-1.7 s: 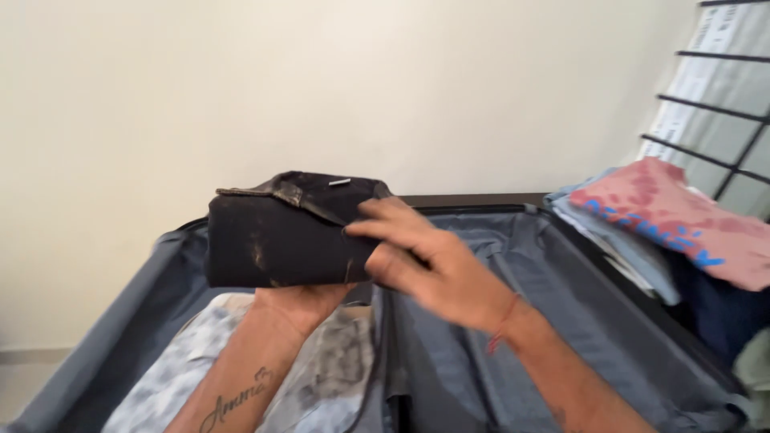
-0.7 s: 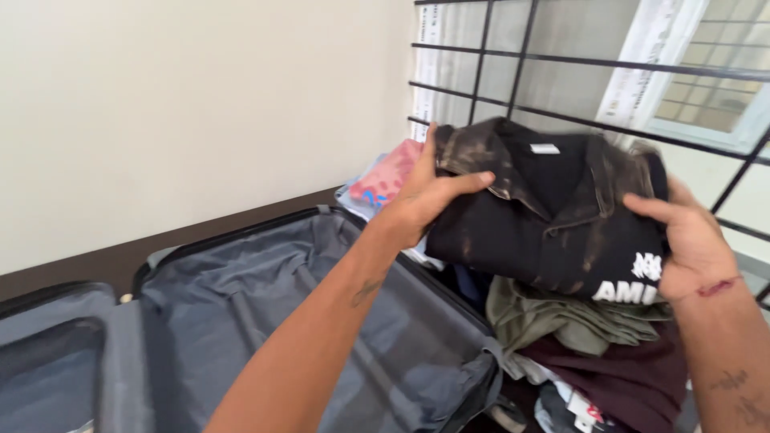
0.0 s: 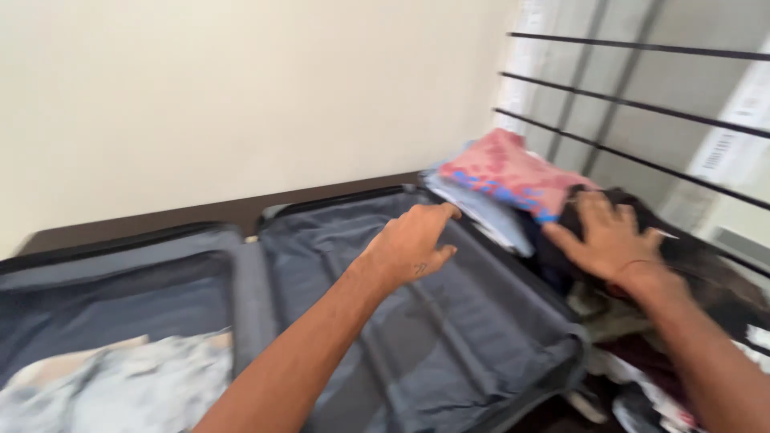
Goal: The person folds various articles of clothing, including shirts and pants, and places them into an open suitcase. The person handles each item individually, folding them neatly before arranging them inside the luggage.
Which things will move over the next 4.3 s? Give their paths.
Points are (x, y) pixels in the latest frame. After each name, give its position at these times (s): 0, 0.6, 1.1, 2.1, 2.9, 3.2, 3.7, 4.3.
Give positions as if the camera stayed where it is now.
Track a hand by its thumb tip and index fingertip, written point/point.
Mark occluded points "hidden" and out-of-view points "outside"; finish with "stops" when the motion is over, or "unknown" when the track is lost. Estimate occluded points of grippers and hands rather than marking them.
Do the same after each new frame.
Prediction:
grey and white tie-dye shirt: (138, 391) (138, 391) outside outside outside outside outside outside
left hand: (451, 249)/(452, 213) (64, 341)/(54, 308) outside outside outside outside outside outside
right hand: (548, 232)/(585, 193) (192, 288)/(205, 250) (73, 430)/(152, 359) outside outside outside outside/(121, 405) (121, 383)/(119, 353)

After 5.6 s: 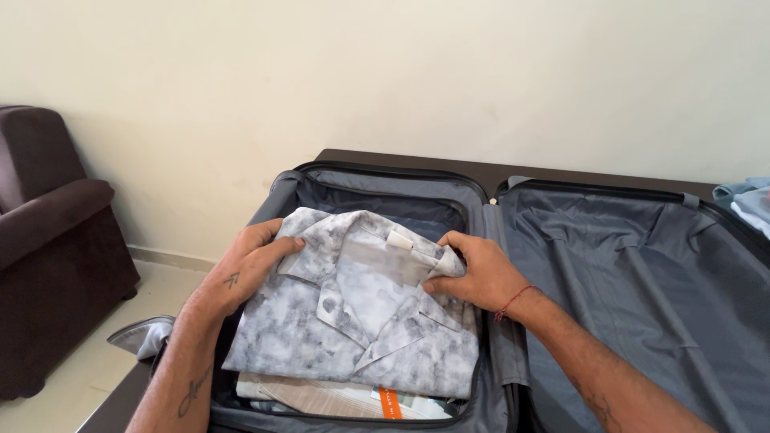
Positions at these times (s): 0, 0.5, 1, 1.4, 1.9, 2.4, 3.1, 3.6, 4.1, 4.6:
grey and white tie-dye shirt: (357, 310) (355, 315) (360, 285) (363, 278) (418, 247) outside outside outside outside outside
left hand: (298, 241)/(304, 241) (313, 269)/(300, 254) (303, 240)/(303, 224) (295, 231)/(303, 212) (337, 201)/(331, 191) (689, 105)/(647, 103) outside outside (574, 230)/(578, 205) (328, 275)/(325, 258)
right hand: (428, 288)/(438, 260) (435, 316)/(430, 272) (439, 262)/(439, 255) (457, 251)/(449, 239) (493, 228)/(485, 218) outside outside outside (763, 253)/outside (414, 270)/(411, 250)

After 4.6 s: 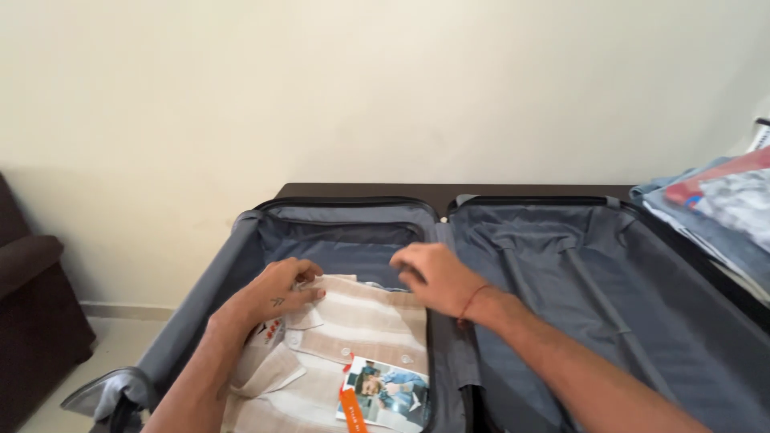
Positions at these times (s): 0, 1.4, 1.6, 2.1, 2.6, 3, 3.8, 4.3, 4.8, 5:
beige striped shirt with tags: (337, 355) (327, 351) (329, 353) (330, 345) (322, 345) (319, 319) (592, 224) outside outside outside
left hand: (322, 291)/(316, 276) (290, 334)/(270, 321) (290, 332)/(257, 317) (293, 325)/(255, 274) (382, 298)/(354, 291) (321, 272)/(326, 259) (676, 238)/(640, 214) outside outside outside
right hand: (403, 276)/(397, 258) (390, 320)/(405, 290) (395, 324)/(411, 301) (387, 310)/(411, 284) (382, 246)/(386, 245) (373, 268)/(368, 283) (604, 218)/(568, 200) outside outside outside

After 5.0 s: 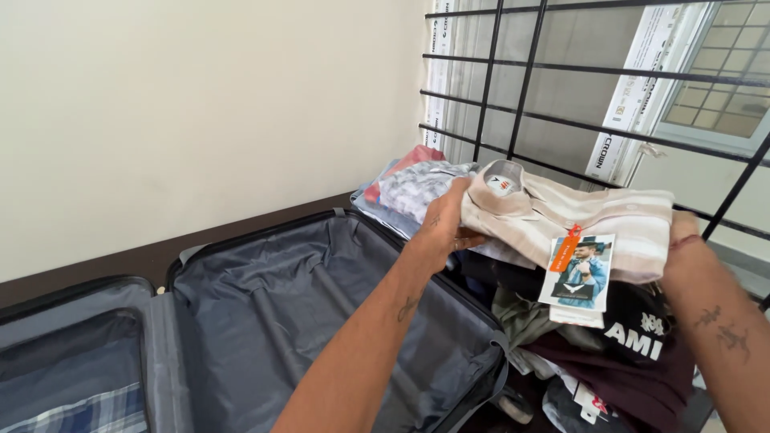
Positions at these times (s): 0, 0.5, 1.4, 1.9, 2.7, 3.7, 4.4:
beige striped shirt with tags: (565, 223) (556, 239) hidden hidden hidden hidden hidden
blue plaid shirt: (90, 413) (90, 413) (90, 413) outside outside outside outside
left hand: (471, 185)/(483, 202) (484, 217)/(461, 203) outside outside outside outside outside
right hand: (687, 195)/(638, 196) (591, 214)/(622, 204) (19, 391)/(25, 358) outside outside outside outside

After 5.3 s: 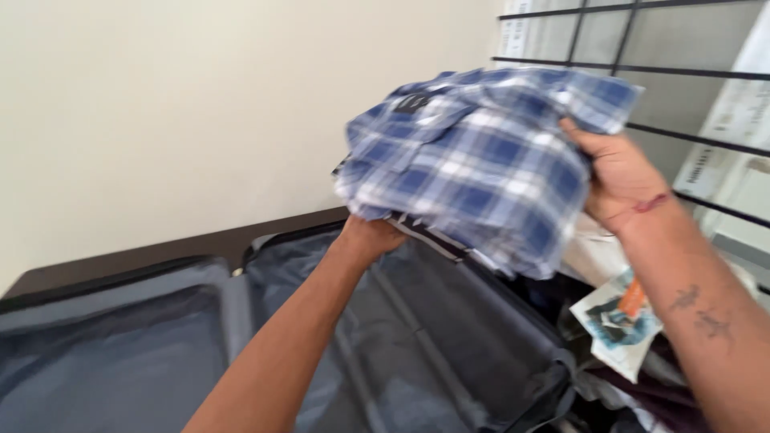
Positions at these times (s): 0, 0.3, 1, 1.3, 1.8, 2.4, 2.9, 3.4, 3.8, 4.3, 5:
blue plaid shirt: (475, 162) (599, 179) (572, 198) (532, 193) stops
black garment with white stripes: (427, 235) (532, 224) (531, 223) (486, 274) stops
open blue suitcase with grey lining: (247, 355) (247, 355) (247, 355) (247, 355) (239, 366) (224, 366) (236, 362) (233, 346) stops
left hand: (417, 227)/(418, 192) (492, 206)/(501, 172) (467, 196)/(442, 167) (309, 281)/(294, 232) (244, 324)/(211, 289) (227, 330)/(190, 295) (226, 319)/(201, 295) (190, 314)/(168, 309) (192, 340)/(185, 318) (192, 339)/(186, 311) (189, 330)/(176, 335)
right hand: (565, 121)/(551, 114) (690, 163)/(674, 160) (518, 193)/(546, 160) (458, 200)/(480, 146) (425, 284)/(417, 252) (444, 281)/(421, 255) (435, 286)/(428, 267) (426, 285)/(422, 261) (418, 285)/(416, 271) (392, 302)/(375, 289) (402, 287)/(425, 290)

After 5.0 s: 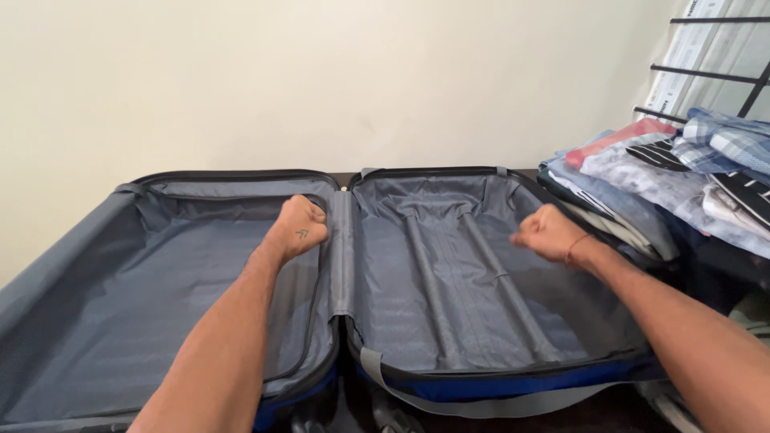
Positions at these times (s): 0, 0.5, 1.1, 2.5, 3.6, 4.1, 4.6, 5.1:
blue plaid shirt: (728, 144) (728, 144) (728, 144) (728, 144) outside outside (480, 157) (184, 222)
left hand: (315, 228)/(305, 229) (323, 236)/(313, 210) (308, 226)/(287, 207) (595, 177)/(612, 142) (762, 199)/outside (675, 88)/(695, 79) (403, 98)/(419, 80) (79, 199)/(87, 179)
right hand: (513, 240)/(540, 247) (498, 230)/(530, 230) (500, 260)/(496, 207) (736, 115)/(757, 100) outside outside (506, 132)/(522, 100) (223, 199)/(225, 178)

